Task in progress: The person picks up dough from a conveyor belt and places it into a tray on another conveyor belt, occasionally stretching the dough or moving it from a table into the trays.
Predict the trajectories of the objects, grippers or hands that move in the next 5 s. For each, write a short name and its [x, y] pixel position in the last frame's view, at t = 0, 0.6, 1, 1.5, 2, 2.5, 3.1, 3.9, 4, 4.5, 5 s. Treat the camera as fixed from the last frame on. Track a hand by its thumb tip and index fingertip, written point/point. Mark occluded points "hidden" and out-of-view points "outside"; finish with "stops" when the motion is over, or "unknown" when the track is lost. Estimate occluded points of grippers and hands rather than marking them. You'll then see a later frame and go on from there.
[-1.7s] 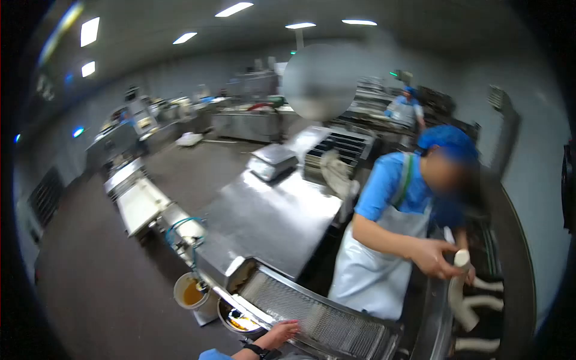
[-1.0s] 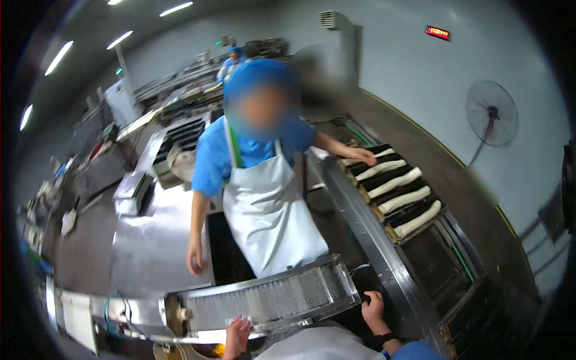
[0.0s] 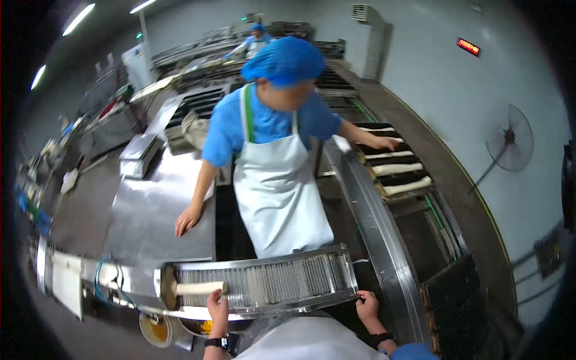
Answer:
long pale dough roll: [198, 288] [217, 289] [223, 292] [248, 302] [266, 301] [281, 300] [280, 298] [242, 299] [247, 298] [280, 296] [314, 291]
long pale dough roll: hidden hidden hidden [163, 283] [163, 283] [163, 283] [163, 283] [216, 272] [224, 271] [284, 269] [328, 269]
left hand: [225, 300]/[220, 291] [234, 289]/[229, 285] [268, 294]/[264, 289] [231, 302]/[227, 300] [271, 307]/[268, 297] [260, 312]/[256, 300] [246, 315]/[248, 309] [211, 305]/[210, 301] [218, 307]/[216, 300] [242, 307]/[240, 301] [273, 319]/[270, 307]
right hand: [359, 301]/[360, 294] [366, 305]/[365, 299] [361, 299]/[360, 293] [359, 296]/[359, 290] [317, 298]/[312, 289] [324, 304]/[328, 293] [324, 305]/[324, 294] [287, 302]/[281, 293] [292, 300]/[286, 292] [318, 294]/[312, 288] [335, 313]/[334, 302]

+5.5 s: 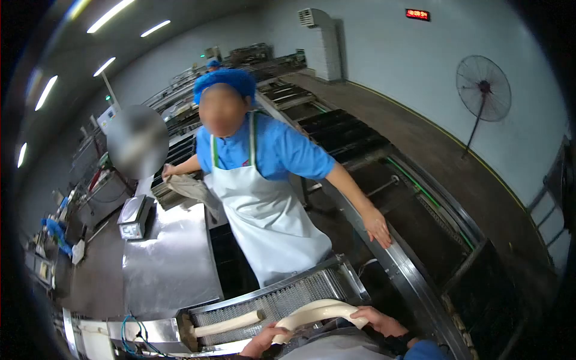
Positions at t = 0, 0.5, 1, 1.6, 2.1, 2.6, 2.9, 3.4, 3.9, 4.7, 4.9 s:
long pale dough roll: [320, 314] [416, 313] hidden [495, 300] stops
long pale dough roll: [316, 305] [479, 309] [516, 299] [485, 277] [475, 271] [477, 272] [477, 272] [437, 228] [447, 244] [477, 288] [479, 282]
long pale dough roll: [227, 325] hidden hidden [287, 313] [315, 305] [381, 327] [451, 265] [446, 227] [446, 227] [481, 266] [493, 262]
long pale dough roll: hidden hidden hidden [234, 343] [234, 343] [234, 343] [234, 343] [234, 343] [282, 322] [322, 304] [334, 302]
left hand: [288, 332]/[291, 329] [368, 295]/[370, 291] [390, 313]/[399, 299] [280, 329]/[274, 314] [290, 326]/[284, 320] [345, 336]/[350, 323] [309, 332]/[312, 319] [281, 342]/[276, 333] [284, 330]/[279, 315] [293, 324]/[289, 311] [302, 322]/[298, 313]
right hand: [351, 315]/[347, 314] [422, 327]/[414, 322] [479, 334]/[475, 326] [466, 297]/[473, 289] [440, 288]/[446, 281] [377, 294]/[368, 292] [433, 227]/[431, 224] [388, 234]/[393, 234] [405, 256]/[410, 255] [446, 294]/[450, 280] [462, 308]/[469, 297]

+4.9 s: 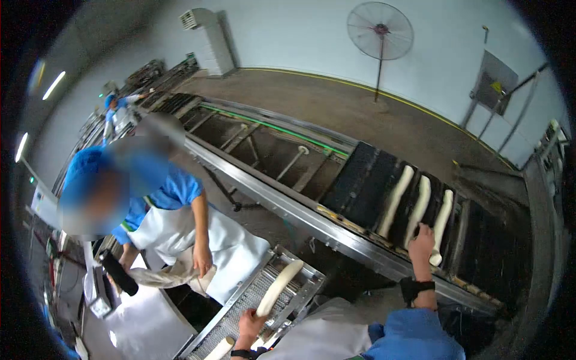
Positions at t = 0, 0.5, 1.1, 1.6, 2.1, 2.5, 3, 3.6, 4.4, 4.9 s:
long pale dough roll: [443, 223] [423, 207] [325, 191] stops
long pale dough roll: [419, 210] [286, 162] stops
long pale dough roll: [396, 200] [396, 200] [396, 200] [396, 200] [396, 200] [396, 200] [441, 187] [280, 164] stops
long pale dough roll: [275, 289] [274, 289] [312, 213] [300, 157] [315, 163] [371, 182] [322, 168] [261, 153] stops
long pale dough roll: [219, 351] [219, 351] [219, 351] [250, 329] [270, 306] [326, 221] [395, 196] [379, 198] [246, 147] [246, 147]
long pale dough roll: hidden hidden outside outside outside outside [229, 350] [245, 332] [267, 334] [272, 333]
left hand: [265, 319]/[257, 311] [269, 292]/[272, 286] [274, 323]/[272, 307] [254, 340]/[239, 330] [262, 324]/[258, 319] [330, 230]/[328, 219] [332, 250]/[330, 238] [260, 327]/[247, 316] [264, 350]/[249, 345] [263, 358]/[251, 349]
right hand: [417, 239]/[420, 226] [407, 232]/[407, 220] [310, 219]/[306, 208] [285, 192]/[288, 177] [300, 207]/[300, 187] [353, 232]/[354, 213] [394, 245]/[399, 229] [371, 202]/[385, 193] [292, 314]/[281, 306] [309, 315]/[303, 310]

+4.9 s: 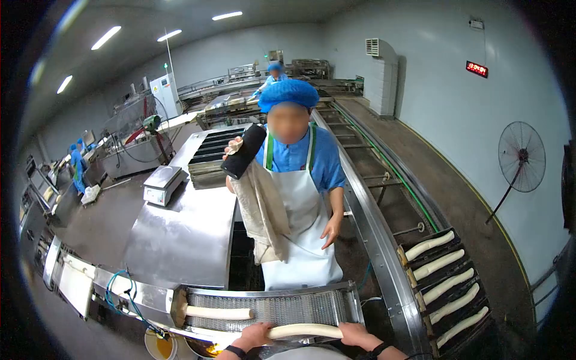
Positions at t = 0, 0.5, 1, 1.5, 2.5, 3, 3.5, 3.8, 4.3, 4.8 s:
long pale dough roll: [304, 329] [302, 330] [260, 325] [274, 330] [316, 339] [364, 344] outside outside outside [459, 353]
long pale dough roll: [218, 313] [218, 313] [247, 312] [265, 314] [327, 325] [370, 340] outside outside [447, 310] [447, 310]
long pale dough roll: hidden hidden [201, 311] [201, 311] [201, 311] [234, 321] [270, 327] [292, 329] [290, 338] [317, 340]
left hand: [273, 341]/[270, 328] [267, 342]/[266, 331] [222, 329]/[221, 321] [239, 332]/[239, 327] [279, 341]/[280, 339] [328, 324]/[330, 323] [425, 352]/[441, 338] [313, 347]/[318, 336] [268, 354]/[268, 343] [291, 356]/[289, 347]
right hand: [343, 336]/[342, 330] [340, 340]/[341, 333] [303, 326]/[302, 319] [314, 330]/[307, 322] [342, 351]/[342, 343] outside/[368, 357] outside outside outside outside/[444, 358]

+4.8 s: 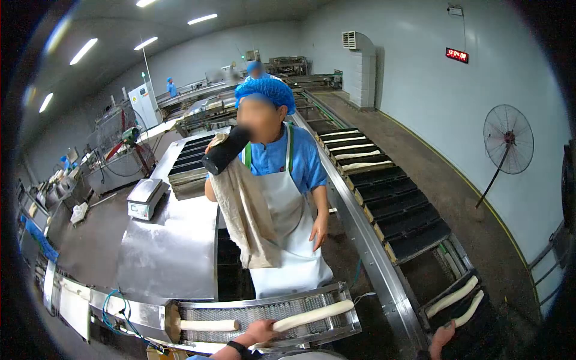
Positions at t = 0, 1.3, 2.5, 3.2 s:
long pale dough roll: [468, 312] [450, 276] stops
long pale dough roll: [308, 317] [457, 289] [456, 306] [461, 288]
long pale dough roll: [209, 325] [258, 330] [310, 320] [448, 305]
left hand: [280, 334]/[277, 325] [259, 335]/[258, 323] [300, 333]/[296, 327] [310, 340]/[316, 331]
right hand: [445, 328]/[452, 320] [433, 301]/[436, 299] [412, 325]/[420, 317] [418, 312]/[416, 309]

